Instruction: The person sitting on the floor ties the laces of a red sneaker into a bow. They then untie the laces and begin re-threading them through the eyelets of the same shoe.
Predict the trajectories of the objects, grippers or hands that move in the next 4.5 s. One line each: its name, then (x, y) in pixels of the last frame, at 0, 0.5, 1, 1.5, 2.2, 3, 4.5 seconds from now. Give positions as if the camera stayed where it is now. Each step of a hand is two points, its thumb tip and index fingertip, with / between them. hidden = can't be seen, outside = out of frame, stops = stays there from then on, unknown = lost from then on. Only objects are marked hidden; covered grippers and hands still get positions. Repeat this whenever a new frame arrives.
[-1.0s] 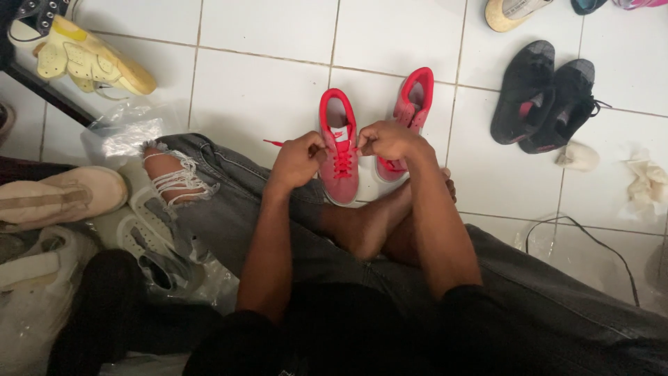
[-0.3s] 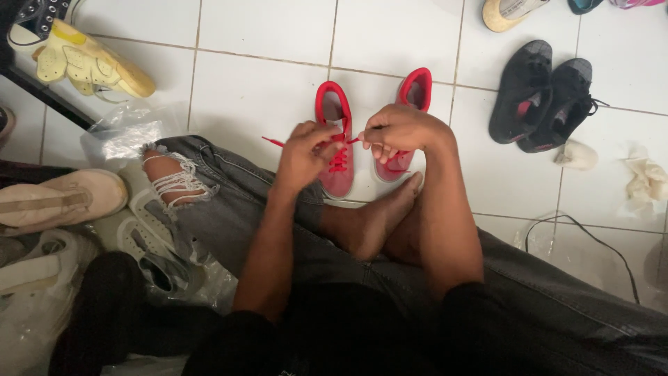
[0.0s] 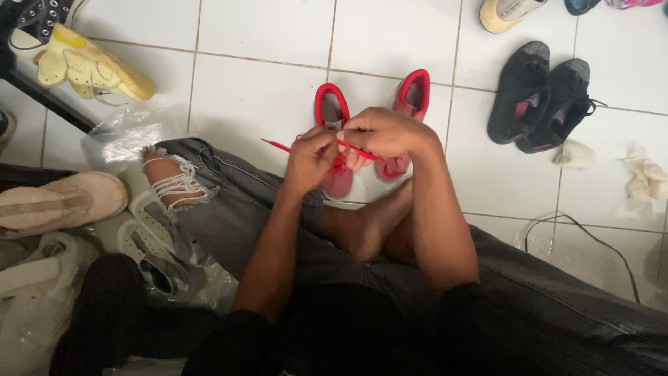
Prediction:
left hand: (339, 142)/(343, 143) (320, 130)/(321, 121) (303, 120)/(307, 115) (334, 135)/(332, 137) (336, 133)/(340, 147) (332, 135)/(319, 131) (319, 141)/(324, 140)
right hand: (344, 140)/(348, 157) (328, 139)/(326, 134) (375, 156)/(374, 157) (343, 145)/(334, 126) (337, 131)/(337, 120) (348, 131)/(344, 132) (338, 137)/(327, 139)

